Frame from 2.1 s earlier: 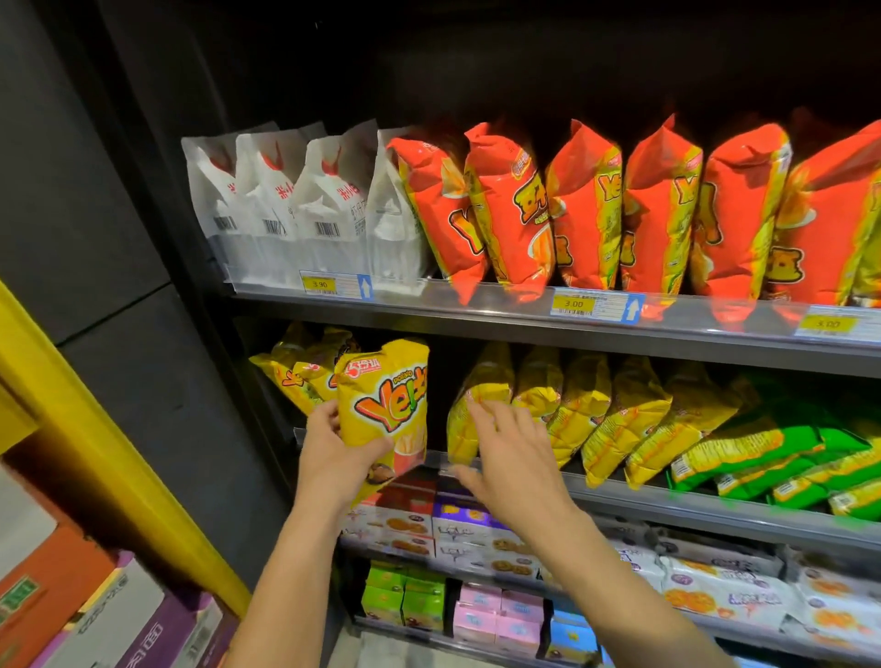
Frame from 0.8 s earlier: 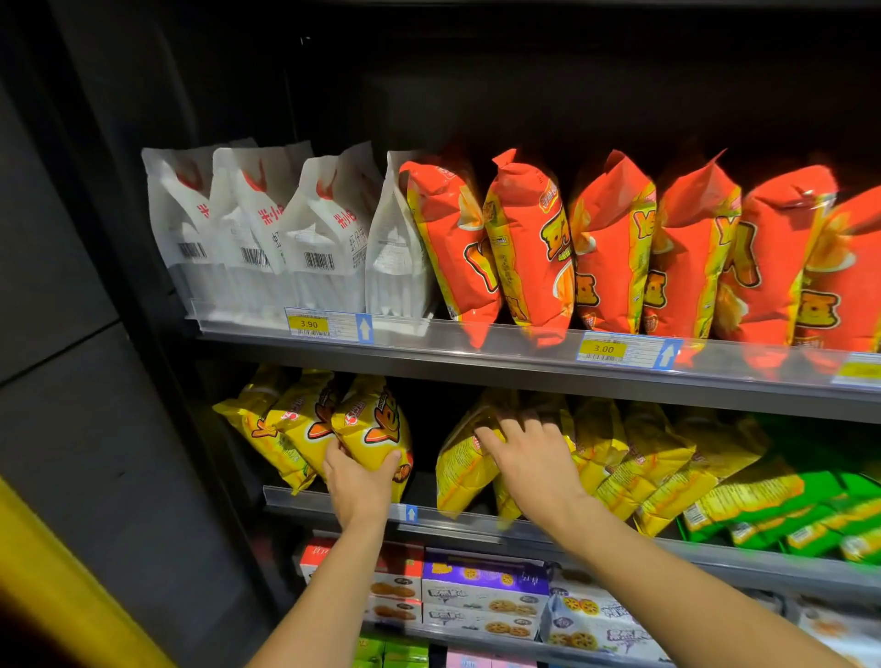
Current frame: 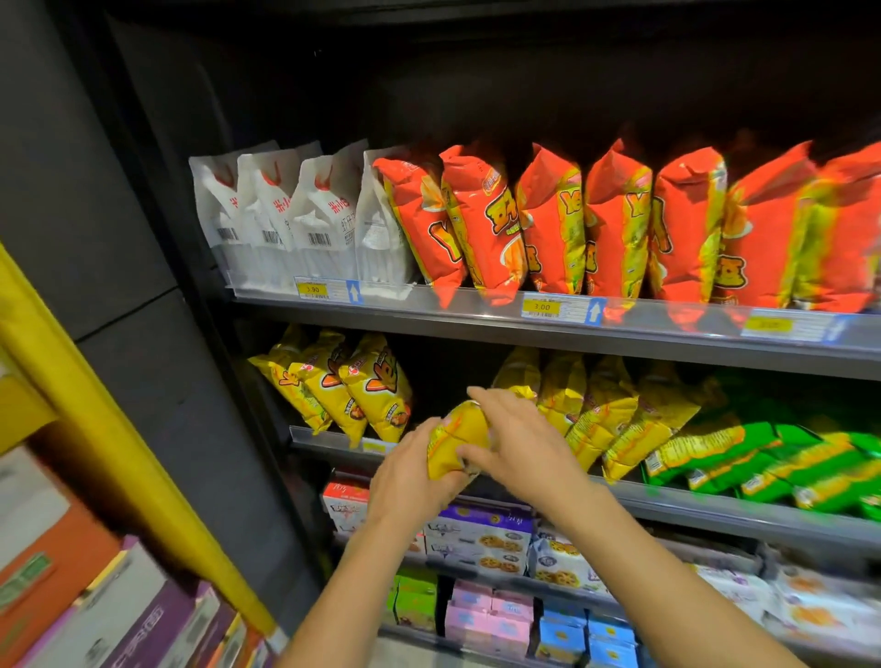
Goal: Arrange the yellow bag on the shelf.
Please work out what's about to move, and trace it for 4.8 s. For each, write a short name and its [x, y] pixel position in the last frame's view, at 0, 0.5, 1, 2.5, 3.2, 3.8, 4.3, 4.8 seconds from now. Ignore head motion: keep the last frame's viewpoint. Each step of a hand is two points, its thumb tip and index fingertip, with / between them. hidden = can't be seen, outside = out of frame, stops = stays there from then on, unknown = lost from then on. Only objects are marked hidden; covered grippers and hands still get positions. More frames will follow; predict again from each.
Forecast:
yellow potato snack bag: [460, 439] [470, 446] [519, 461] [506, 458] [510, 472] [504, 495] [515, 476] [456, 460]
left hand: [470, 469]/[445, 417] [480, 425]/[457, 409] [423, 385]/[453, 407] [488, 468]/[471, 409] [478, 471]/[480, 429] [485, 437]/[487, 458] [496, 448]/[480, 416] [483, 458]/[447, 420]
right hand: [457, 440]/[467, 379] [501, 407]/[495, 412] [564, 446]/[513, 448] [515, 504]/[523, 452] [522, 474]/[521, 454] [528, 441]/[501, 455] [510, 447]/[523, 425] [506, 458]/[496, 408]

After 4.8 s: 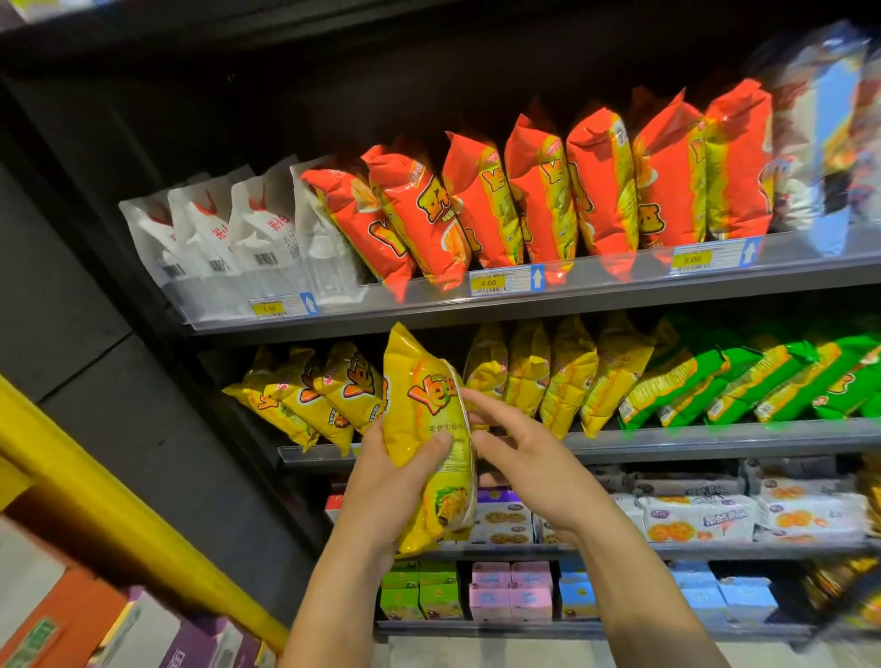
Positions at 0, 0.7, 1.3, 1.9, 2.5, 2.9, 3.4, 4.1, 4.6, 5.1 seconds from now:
yellow potato snack bag: [428, 438] [449, 448] [386, 426] [385, 373] [386, 373] [386, 372] [385, 381] stops
yellow potato snack bag: [486, 364] [486, 364] [486, 364] [486, 364] [379, 353] [370, 350] [368, 386] hidden [432, 513] hidden
left hand: [452, 431]/[416, 405] [434, 436]/[433, 428] [414, 448]/[371, 419] [414, 373]/[374, 376] [417, 388]/[379, 391] [415, 389]/[364, 390] [495, 442]/[461, 379] [460, 422]/[419, 399] [429, 384]/[455, 392] [440, 366]/[460, 389]
right hand: [474, 427]/[458, 383] [457, 454]/[454, 424] [442, 445]/[457, 385] [493, 385]/[459, 354] [516, 407]/[487, 382] [515, 393]/[486, 364] [492, 418]/[482, 387] [484, 399]/[507, 377] [521, 408]/[493, 418] [496, 405]/[487, 409]

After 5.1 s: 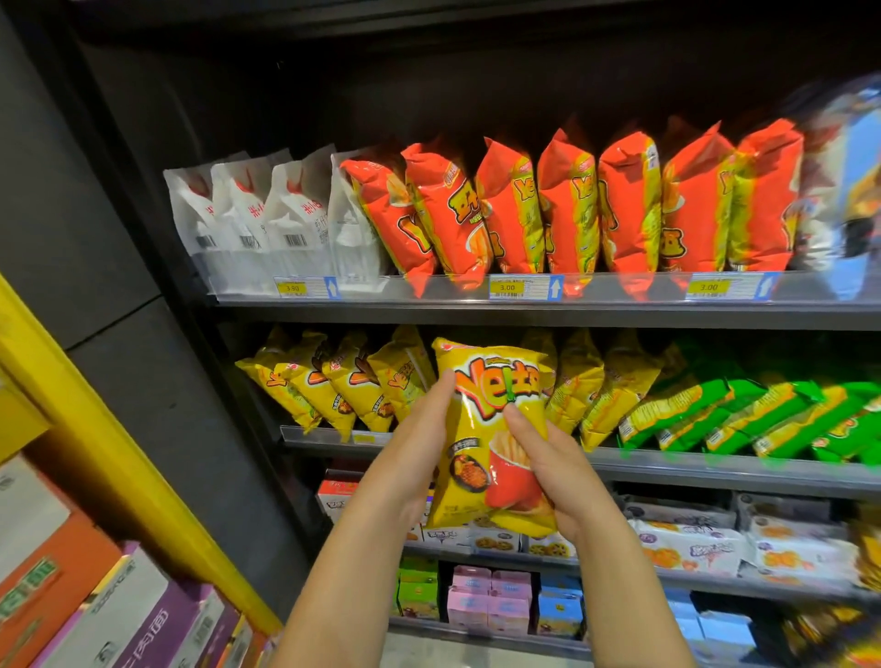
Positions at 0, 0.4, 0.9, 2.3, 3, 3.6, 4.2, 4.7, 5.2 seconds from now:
yellow potato snack bag: [493, 435] [451, 435] [481, 426] [489, 447] [455, 431] [471, 437] [487, 431] [457, 412] [443, 378]
left hand: [455, 359]/[469, 386] [409, 390]/[447, 413] [456, 392]/[449, 385] [465, 398]/[440, 397] [479, 414]/[441, 393] [448, 420]/[466, 416] [470, 443]/[466, 418] [464, 428]/[427, 403] [462, 377]/[427, 369]
right hand: [504, 404]/[493, 408] [548, 375]/[492, 410] [486, 433]/[490, 407] [498, 415]/[486, 417] [498, 399]/[479, 398] [492, 418]/[478, 408] [499, 426]/[499, 404] [511, 413]/[529, 386] [542, 426]/[531, 370]

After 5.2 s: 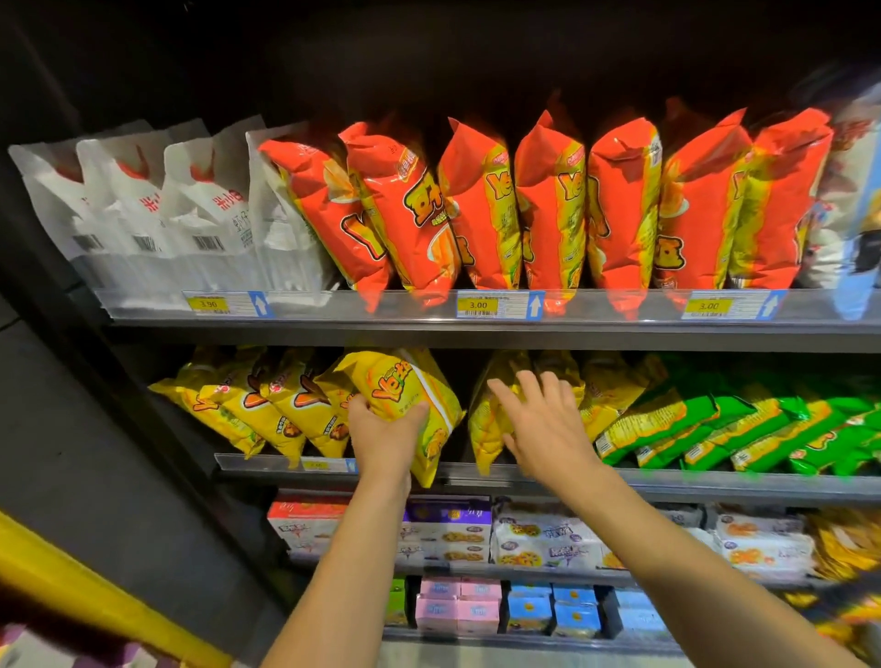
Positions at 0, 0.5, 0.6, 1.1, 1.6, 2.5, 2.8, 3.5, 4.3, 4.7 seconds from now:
yellow potato snack bag: [494, 409] [494, 409] [494, 409] [478, 397] [475, 391] [515, 451] [554, 469] [582, 494] [538, 549] [567, 536]
left hand: [427, 403]/[385, 393] [430, 388]/[368, 383] [429, 394]/[366, 389] [428, 410]/[380, 407] [420, 406]/[365, 399] [509, 441]/[485, 422] [530, 442]/[526, 427] [510, 396]/[542, 420] [468, 400]/[484, 416] [515, 520]/[498, 439]
right hand: [517, 454]/[504, 390] [523, 416]/[493, 375] [523, 414]/[492, 375] [533, 424]/[505, 395] [529, 401]/[517, 373] [560, 410]/[566, 397] [562, 443]/[533, 436] [579, 444]/[549, 439] [573, 454]/[519, 448] [546, 540]/[554, 471]

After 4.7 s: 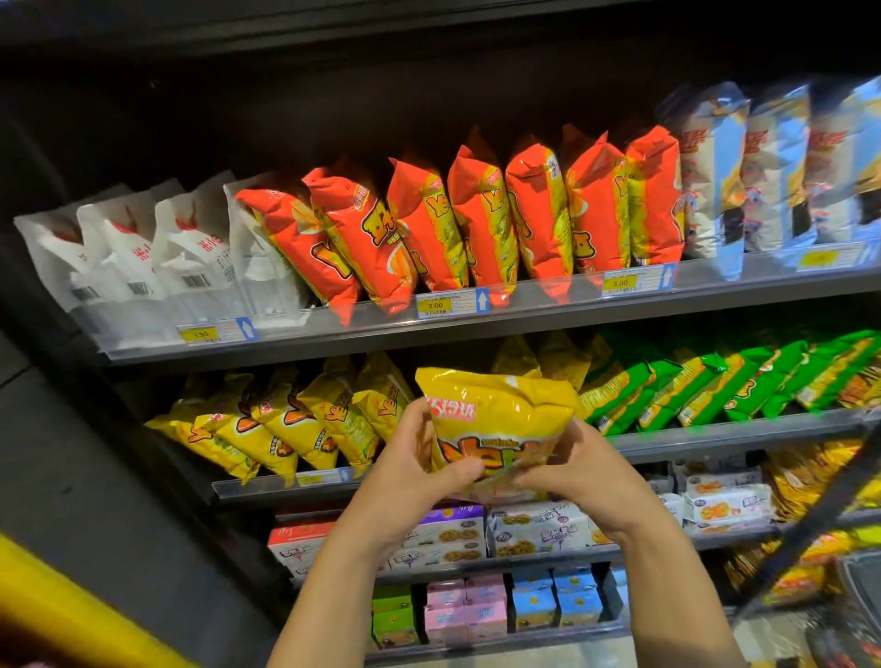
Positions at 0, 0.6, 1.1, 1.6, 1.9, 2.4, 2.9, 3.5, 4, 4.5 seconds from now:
yellow potato snack bag: [493, 430] [492, 461] [482, 457] [494, 450] [495, 438] [452, 440] [478, 436] [454, 421] [433, 390] [425, 395]
left hand: [481, 467]/[461, 408] [467, 452]/[459, 416] [464, 424]/[474, 445] [458, 431]/[429, 397] [482, 420]/[459, 390] [479, 428]/[429, 407] [471, 431]/[470, 417] [463, 438]/[436, 414] [455, 388]/[412, 385] [445, 395]/[402, 406]
right hand: [510, 484]/[510, 429] [517, 464]/[500, 442] [502, 419]/[484, 443] [492, 417]/[498, 415] [476, 424]/[503, 410] [498, 425]/[492, 418] [510, 434]/[492, 413] [496, 427]/[507, 390] [536, 401]/[499, 363] [559, 420]/[523, 392]

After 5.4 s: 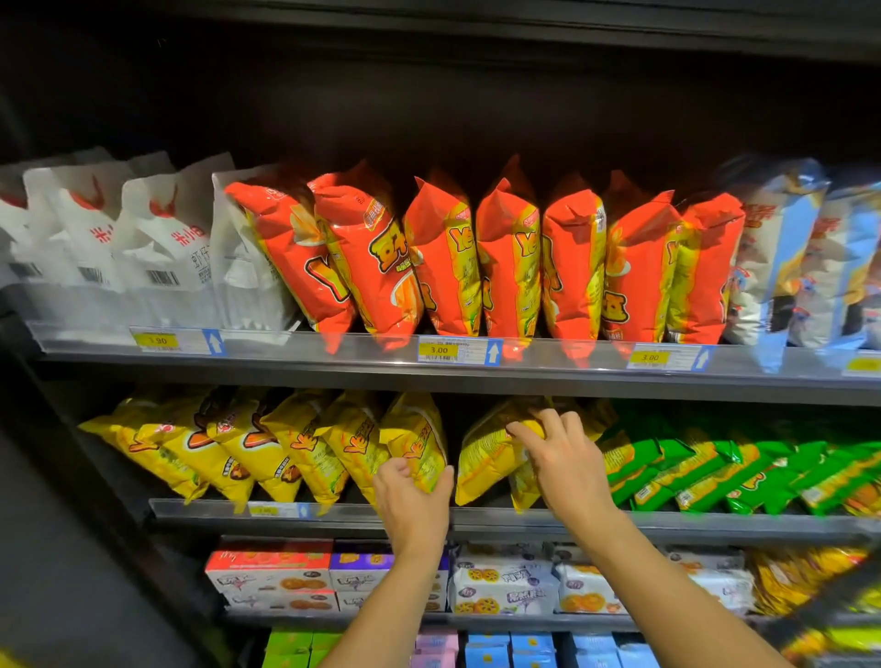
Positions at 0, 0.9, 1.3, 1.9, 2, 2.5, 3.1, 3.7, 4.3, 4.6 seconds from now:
yellow potato snack bag: [496, 448] outside hidden hidden hidden hidden hidden hidden hidden hidden
left hand: [450, 466]/[407, 463] [582, 538]/[535, 500] [718, 594]/[637, 555] [571, 563]/[590, 598] [595, 585]/[573, 599] [599, 603]/[634, 647] outside/[812, 615] [860, 649]/[767, 622] [751, 559]/[663, 519] [748, 521]/[690, 492]
right hand: [547, 476]/[519, 435] [618, 516]/[618, 491] [707, 569]/[639, 552] [643, 620]/[579, 600] [648, 626]/[579, 608] outside/[698, 638] outside outside/[834, 649] [788, 559]/[738, 551] [766, 527]/[719, 499]

